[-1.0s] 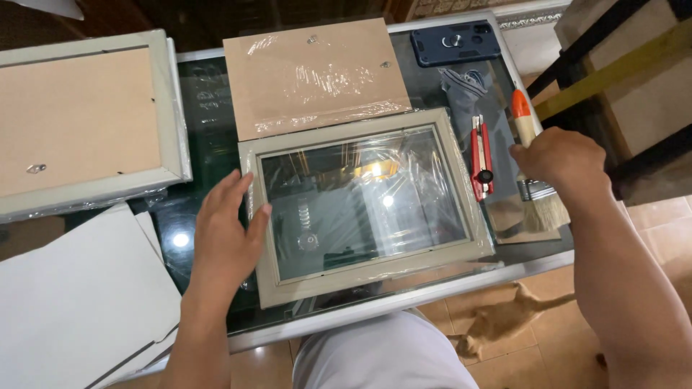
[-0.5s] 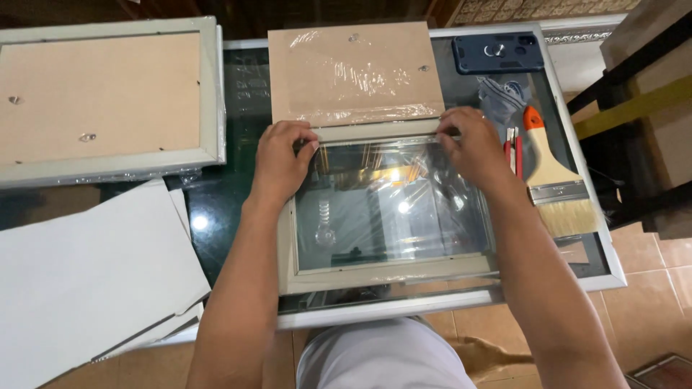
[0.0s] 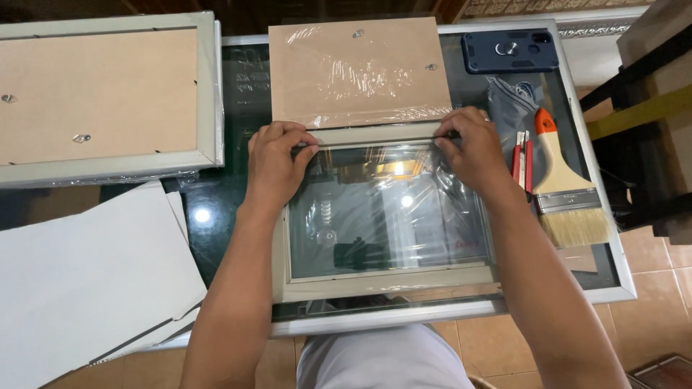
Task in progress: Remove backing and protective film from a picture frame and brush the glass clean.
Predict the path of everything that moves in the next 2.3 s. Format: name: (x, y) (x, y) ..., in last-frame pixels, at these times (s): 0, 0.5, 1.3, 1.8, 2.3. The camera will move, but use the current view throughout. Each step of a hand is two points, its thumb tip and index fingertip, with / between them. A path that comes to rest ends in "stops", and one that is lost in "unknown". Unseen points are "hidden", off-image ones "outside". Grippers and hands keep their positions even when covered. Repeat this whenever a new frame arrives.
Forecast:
left hand: (315, 149)/(315, 146) (317, 148)/(315, 146) (289, 223)/(286, 219) (336, 280)/(336, 277) (339, 287)/(337, 286)
right hand: (437, 141)/(438, 136) (441, 136)/(443, 135) (487, 201)/(490, 196) (451, 270)/(449, 265) (450, 276)/(455, 274)

